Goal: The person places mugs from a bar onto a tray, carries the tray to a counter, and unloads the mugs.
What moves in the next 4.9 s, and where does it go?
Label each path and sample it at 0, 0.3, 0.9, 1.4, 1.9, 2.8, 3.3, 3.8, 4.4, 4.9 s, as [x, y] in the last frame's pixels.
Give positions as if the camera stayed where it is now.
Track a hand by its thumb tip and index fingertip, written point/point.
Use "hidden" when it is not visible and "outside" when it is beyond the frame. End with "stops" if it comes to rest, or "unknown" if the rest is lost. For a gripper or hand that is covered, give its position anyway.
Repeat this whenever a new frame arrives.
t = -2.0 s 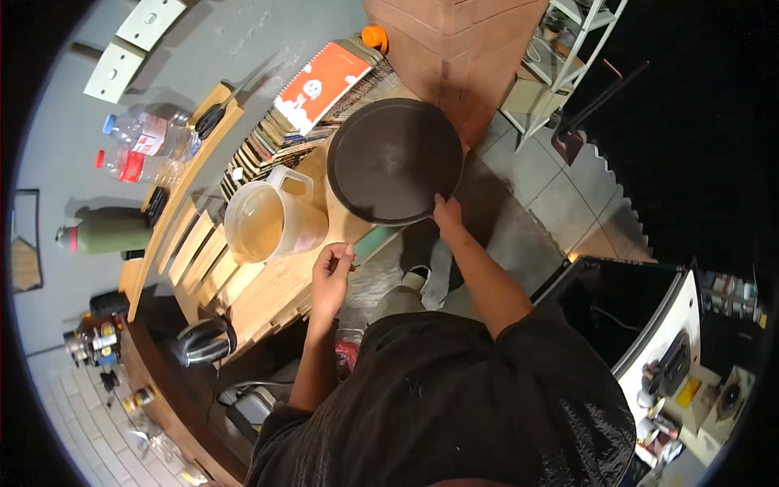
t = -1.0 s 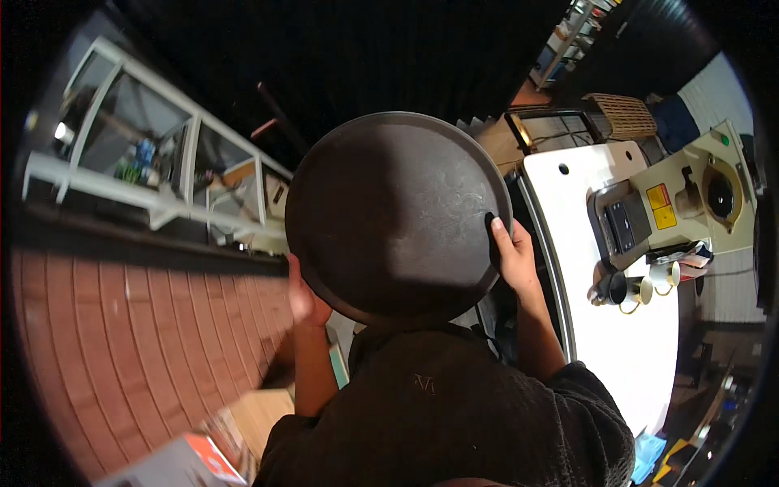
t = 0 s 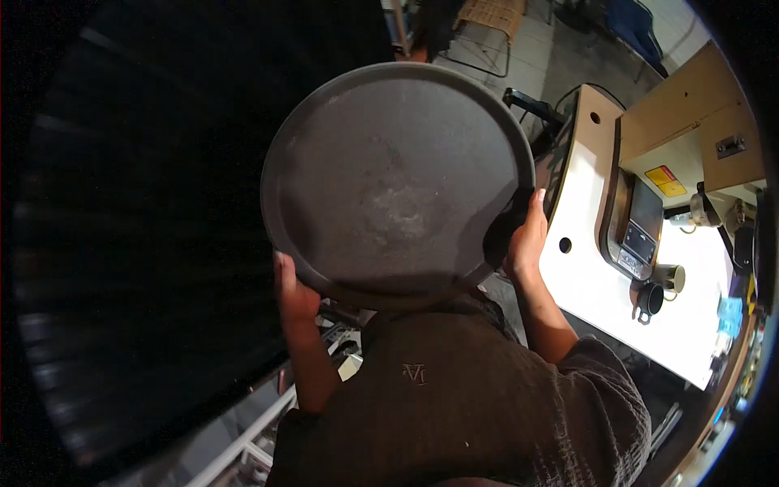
round dark brown tray: [398, 186] [458, 135] [538, 113] [570, 52] [570, 3] outside [653, 27] [686, 58] [692, 66] [699, 69]
left hand: [278, 256]/[292, 230] [337, 130]/[354, 120] [477, 33]/[492, 49] outside outside outside [626, 1]/[630, 11] [670, 35]/[673, 47] [680, 41]/[682, 50] [690, 46]/[690, 52]
right hand: [538, 198]/[509, 208] [571, 200]/[558, 191] [522, 195]/[586, 216] [525, 92]/[594, 110] [551, 2]/[591, 35] [627, 21]/[625, 24] [676, 55]/[679, 61] [700, 77]/[703, 84] [724, 99]/[725, 104] unknown

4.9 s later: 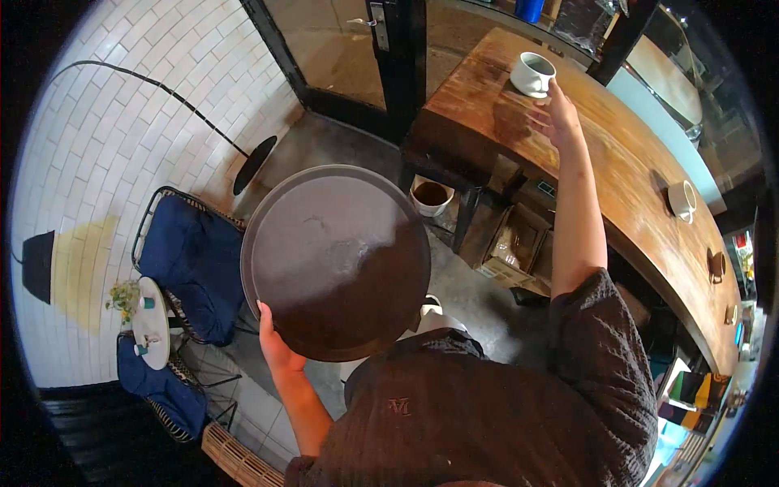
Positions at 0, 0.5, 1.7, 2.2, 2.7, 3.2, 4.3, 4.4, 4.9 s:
round dark brown tray: [336, 263] [321, 241] [317, 266] [321, 280] [324, 292] [316, 293] [446, 306] [471, 298] [581, 209]
white mug with grey inside: [532, 74] [528, 68] [431, 213] [453, 189] [443, 203] [430, 221] [495, 269] [531, 257] [635, 165]
left hand: [259, 302]/[280, 284] [257, 269]/[280, 257] [267, 288]/[281, 287] unknown
right hand: [549, 79]/[545, 91] [542, 76]/[532, 82] [437, 220]/[435, 228] [449, 190]/[452, 192] [454, 183]/[456, 183] [442, 225]/[439, 232] [510, 281]/[494, 291] [541, 270]/[525, 281] [637, 168]/[624, 182]

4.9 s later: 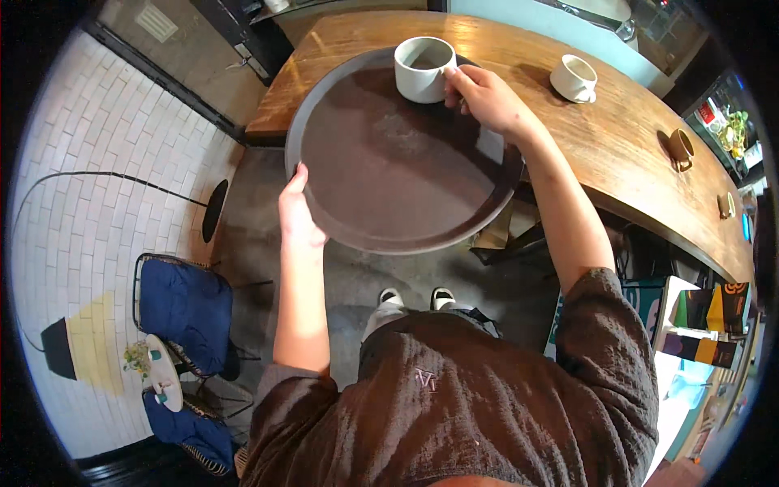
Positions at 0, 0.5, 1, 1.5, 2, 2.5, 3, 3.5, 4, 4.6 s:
round dark brown tray: [403, 149] [429, 107] [429, 96] stops
white mug with grey inside: [425, 69] [466, 54] stops
white mug with cream inside: [573, 78] [573, 78] [573, 78] [579, 83] [586, 83] [396, 199] [350, 218] [376, 169] [367, 187] [352, 218]
left hand: [301, 163]/[321, 154] [345, 94]/[364, 99] [349, 87]/[333, 98] [322, 107]/[325, 110] [302, 224]/[308, 224] [265, 292]/[274, 290] [241, 327]/[250, 326] [271, 335]/[279, 334] [274, 340]/[283, 337] [257, 349]/[266, 346]
right hand: [445, 70]/[448, 94] [478, 56]/[474, 76] [473, 59]/[474, 76] [591, 93]/[594, 104] [601, 96]/[587, 103] [428, 210]/[418, 221] [358, 222]/[360, 230] [372, 179]/[377, 180] [378, 165]/[385, 160] [361, 224]/[361, 229]

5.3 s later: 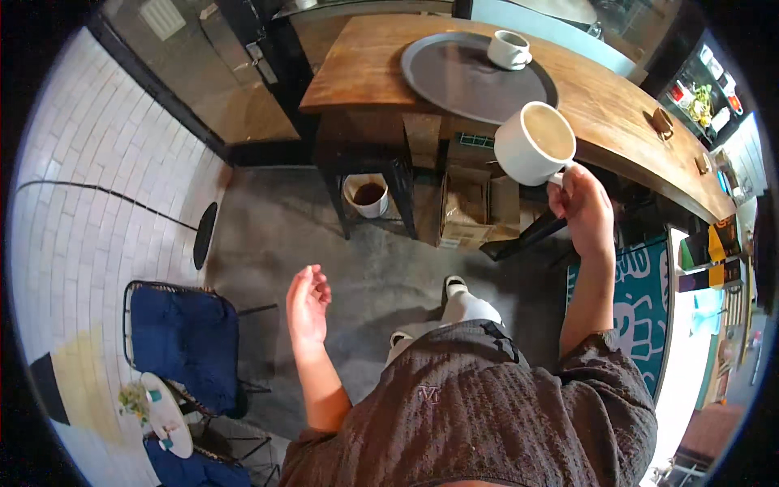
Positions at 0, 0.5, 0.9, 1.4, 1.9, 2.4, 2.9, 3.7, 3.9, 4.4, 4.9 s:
white mug with cream inside: [534, 144] [463, 49] stops
brown mug: [662, 122] [662, 122] [662, 122] [662, 122] [662, 122] [662, 122] [658, 120] [645, 150] [560, 194] [391, 219] [376, 187]
left hand: [304, 270]/[314, 268] [359, 229]/[368, 227] [342, 249]/[349, 246] [350, 241]/[359, 242] [453, 199]/[459, 203] [555, 207]/[556, 208] [555, 232]/[554, 230] [447, 299]/[449, 293] [378, 347]/[383, 338] [317, 379]/[323, 372] [300, 371]/[307, 365]
right hand: [575, 164]/[568, 188] [477, 54]/[472, 65] [476, 49]/[473, 60] [601, 172]/[593, 173] [667, 202]/[661, 198] [668, 134]/[662, 138] [663, 125]/[655, 130] [664, 168]/[652, 175] [587, 203]/[575, 216] [404, 227]/[402, 239] [378, 193]/[378, 198]

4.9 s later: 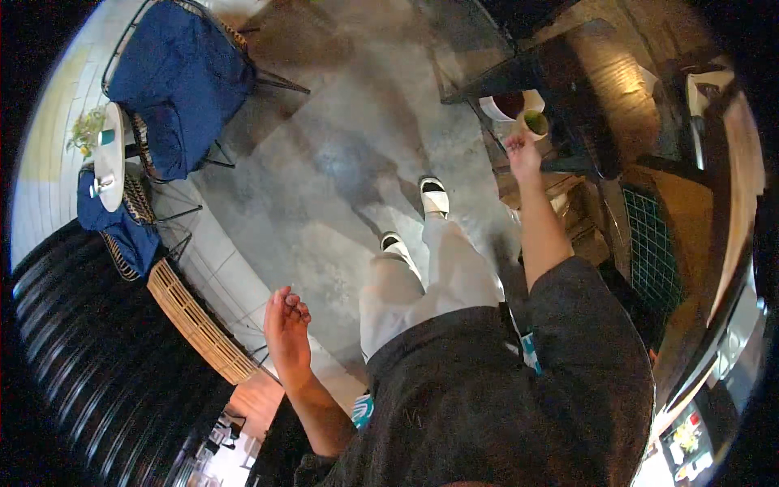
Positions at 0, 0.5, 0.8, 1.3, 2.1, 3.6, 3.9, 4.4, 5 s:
brown mug: [531, 125] [533, 120] [534, 117] [536, 112] [613, 406] [709, 360] stops
left hand: [273, 300]/[286, 290] [297, 290]/[306, 287] [303, 296]/[312, 293] [316, 300]/[326, 296] [415, 360]/[429, 338] [668, 339]/[684, 325] [673, 340]/[689, 324] [656, 413]/[659, 409] [648, 418]/[648, 415]
right hand: [524, 130]/[518, 132] [550, 106]/[552, 113] [552, 103]/[559, 111] [535, 119]/[531, 120] [607, 407]/[590, 408] [697, 375]/[687, 363] [681, 404]/[677, 391] [639, 446]/[639, 435] [640, 448]/[639, 443]

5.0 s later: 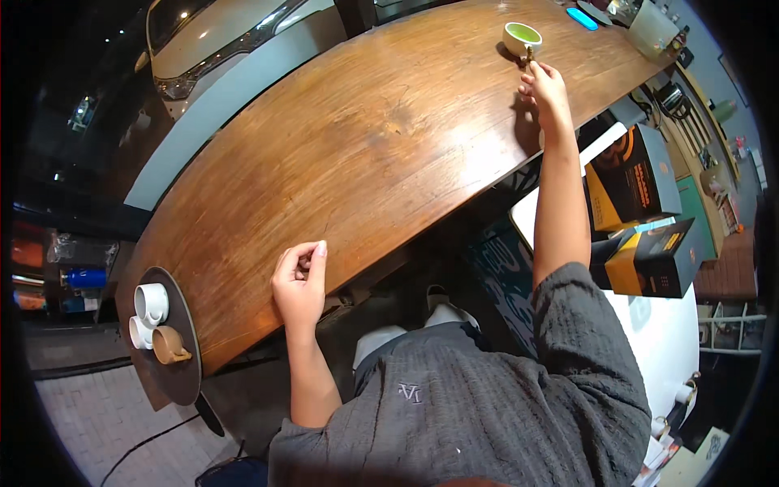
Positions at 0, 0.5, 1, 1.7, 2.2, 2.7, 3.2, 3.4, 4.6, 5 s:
white cup with metallic handle: [521, 40] [519, 37] [501, 32] [261, 415] [242, 417] [239, 350] hidden hidden [173, 428] [163, 384]
left hand: [321, 247]/[319, 250] [314, 242]/[311, 247] [320, 253]/[317, 258] [275, 483]/[278, 478] outside [279, 472]/[282, 469] [288, 470]/[291, 468] [290, 473]/[293, 471] [208, 471]/[209, 466] [189, 437]/[191, 432]
right hand: [530, 58]/[530, 63] [528, 38]/[516, 50] [526, 45]/[515, 61] [283, 412]/[294, 414] [252, 409]/[262, 413] [246, 349]/[251, 353] [240, 329]/[243, 321] [238, 327]/[241, 319] [186, 428]/[201, 434] [172, 379]/[189, 384]

